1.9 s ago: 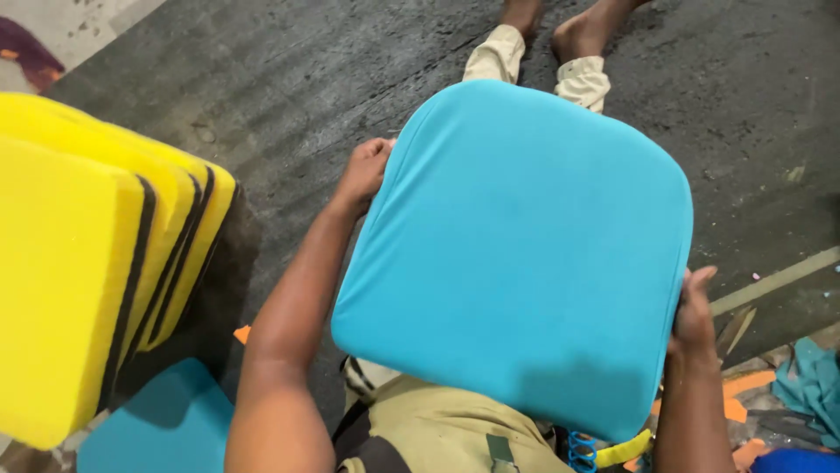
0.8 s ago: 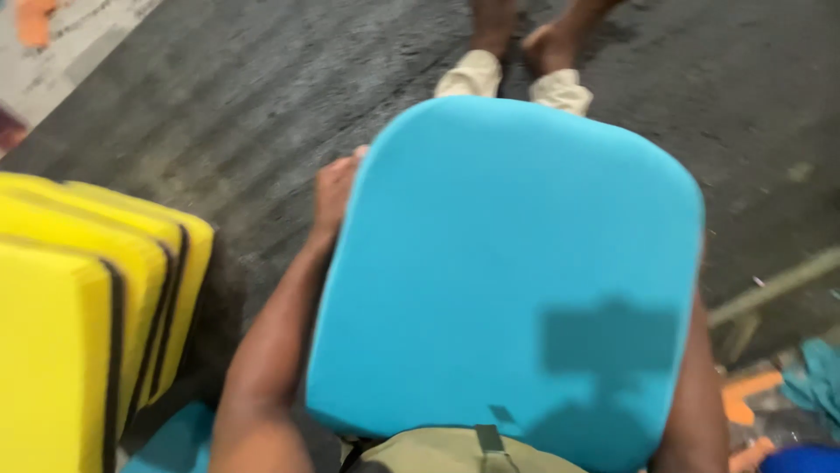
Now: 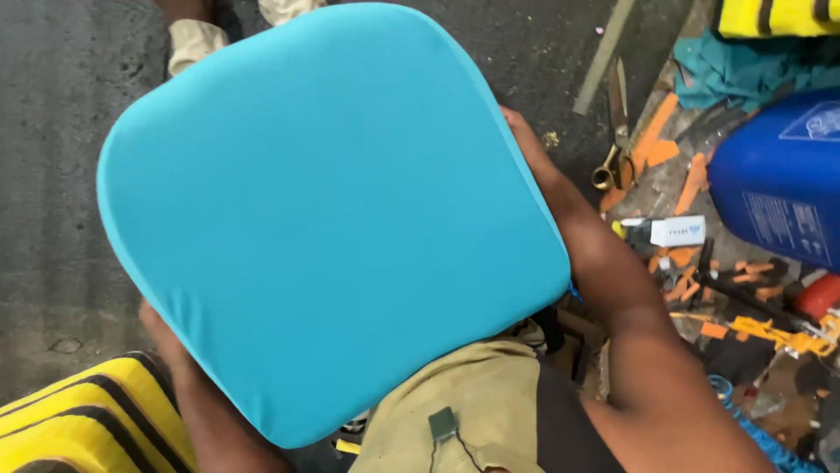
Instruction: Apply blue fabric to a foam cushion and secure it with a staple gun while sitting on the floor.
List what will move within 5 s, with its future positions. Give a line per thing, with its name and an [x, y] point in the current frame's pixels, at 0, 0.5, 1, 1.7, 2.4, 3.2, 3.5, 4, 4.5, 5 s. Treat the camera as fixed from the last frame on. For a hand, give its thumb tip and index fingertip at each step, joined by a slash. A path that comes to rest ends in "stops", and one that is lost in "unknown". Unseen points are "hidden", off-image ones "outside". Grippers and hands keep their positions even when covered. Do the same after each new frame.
blue fabric-covered seat cushion with wooden base: [331, 217] [358, 185] [360, 207] [460, 324] [437, 292] [278, 289] [269, 274] [279, 263] stops
teal pneumatic staple gun: hidden hidden hidden hidden hidden [511, 209] [511, 209] [511, 209] [508, 181] [324, 212]
left hand: [177, 273]/[200, 263] [149, 244]/[197, 256] [190, 245]/[203, 244] [538, 385]/[461, 183] [444, 404]/[323, 208] [176, 262]/[117, 207] [230, 238]/[106, 214] [223, 236]/[116, 224] [246, 239]/[113, 221] [257, 246]/[118, 230]
right hand: [469, 115]/[449, 113] [234, 214]/[223, 236] [519, 128]/[480, 147] [740, 136]/[568, 101] [601, 32]/[486, 44] [243, 217]/[267, 242] [242, 214]/[265, 233] [234, 228]/[250, 242] [497, 199]/[518, 162] [351, 232]/[333, 194]

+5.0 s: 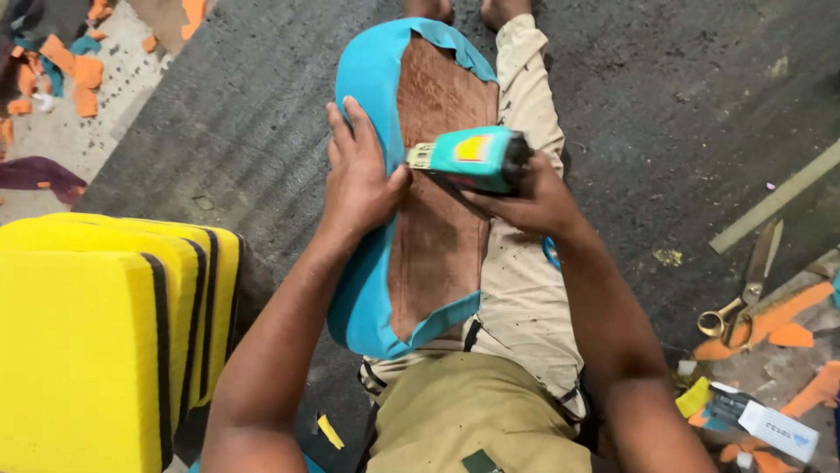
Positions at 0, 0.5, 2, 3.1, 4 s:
teal pneumatic staple gun: [472, 164] [575, 164] [612, 235] [476, 57] [611, 143]
left hand: [406, 167]/[342, 96] [413, 167]/[346, 95] [413, 68]/[377, 14] [417, 85]/[382, 14] [432, 99]/[385, 12]
right hand: [479, 194]/[482, 160] [547, 189]/[558, 169] [578, 190]/[598, 186] [470, 82]/[471, 64] [581, 158]/[598, 143]

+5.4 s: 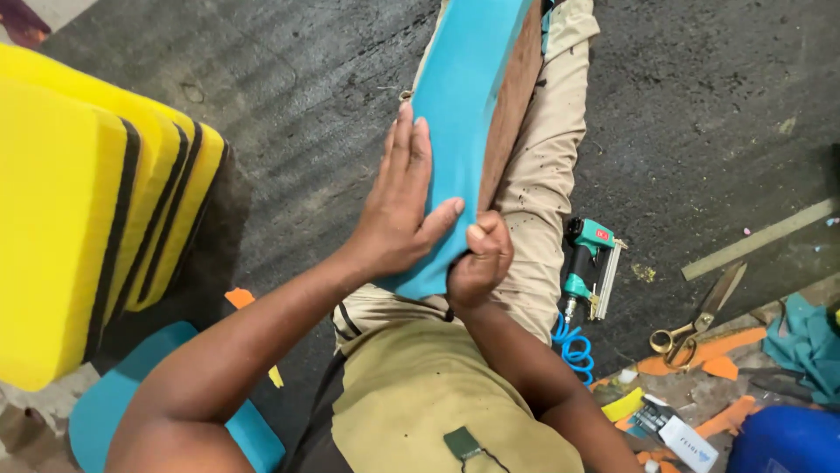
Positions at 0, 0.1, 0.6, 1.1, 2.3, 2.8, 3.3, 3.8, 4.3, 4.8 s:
blue fabric-covered seat cushion with wooden base: [470, 131] [456, 130] [436, 122] [440, 125] [440, 120] [438, 124] [441, 127] [490, 123] [457, 118] [447, 108]
teal pneumatic staple gun: [589, 265] [589, 265] [596, 252] [610, 211] [475, 232] [486, 160] [645, 202] [592, 271] stops
left hand: [457, 203]/[414, 119] [439, 202]/[395, 120] [405, 187]/[355, 104] [409, 195]/[359, 113] [410, 126]/[371, 58] [424, 146]/[376, 61] [413, 168]/[365, 88] [421, 220]/[420, 138] [359, 203]/[384, 131] [405, 220]/[366, 137]
right hand: [478, 234]/[473, 242] [457, 232]/[453, 244] [580, 260]/[596, 268] [578, 224]/[595, 203] [466, 260]/[468, 235] [486, 190]/[489, 160] [608, 218]/[628, 205] [492, 236]/[487, 229] [455, 224]/[459, 238] [438, 209]/[446, 222]

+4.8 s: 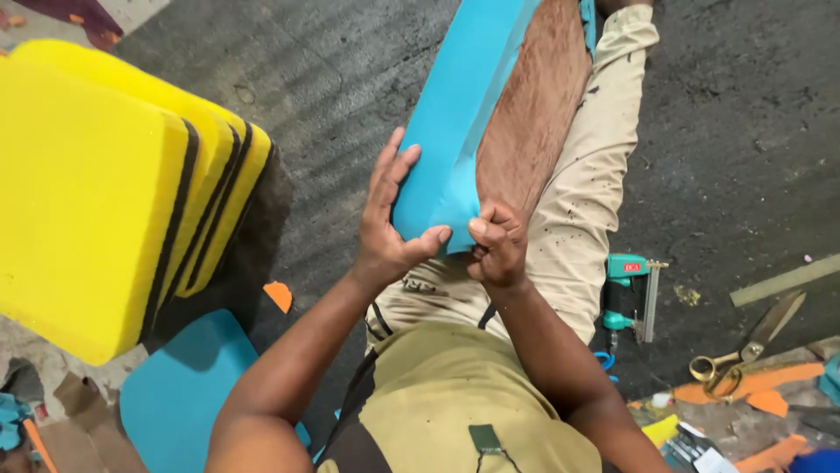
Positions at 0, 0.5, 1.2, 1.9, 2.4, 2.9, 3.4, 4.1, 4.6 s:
blue fabric-covered seat cushion with wooden base: [496, 121] [501, 128] [506, 131] [499, 128] [500, 124] [495, 124] [498, 120] [549, 129] [530, 76]
teal pneumatic staple gun: [630, 294] [630, 294] [630, 294] [630, 294] [632, 279] [549, 265] [513, 241] [638, 271] [651, 268]
left hand: [447, 231]/[415, 148] [450, 241]/[438, 172] [452, 234]/[463, 217] [450, 215]/[424, 158] [451, 202]/[425, 145] [457, 203]/[428, 146] [443, 220]/[427, 143] [524, 278]/[460, 186] [507, 176]/[422, 72]
right hand: [479, 220]/[485, 233] [469, 223]/[465, 230] [469, 232]/[477, 214] [457, 222]/[458, 223] [601, 295]/[643, 280] [557, 257]/[564, 228] [524, 263]/[521, 240] [625, 259]/[665, 247] [521, 157]/[517, 158]

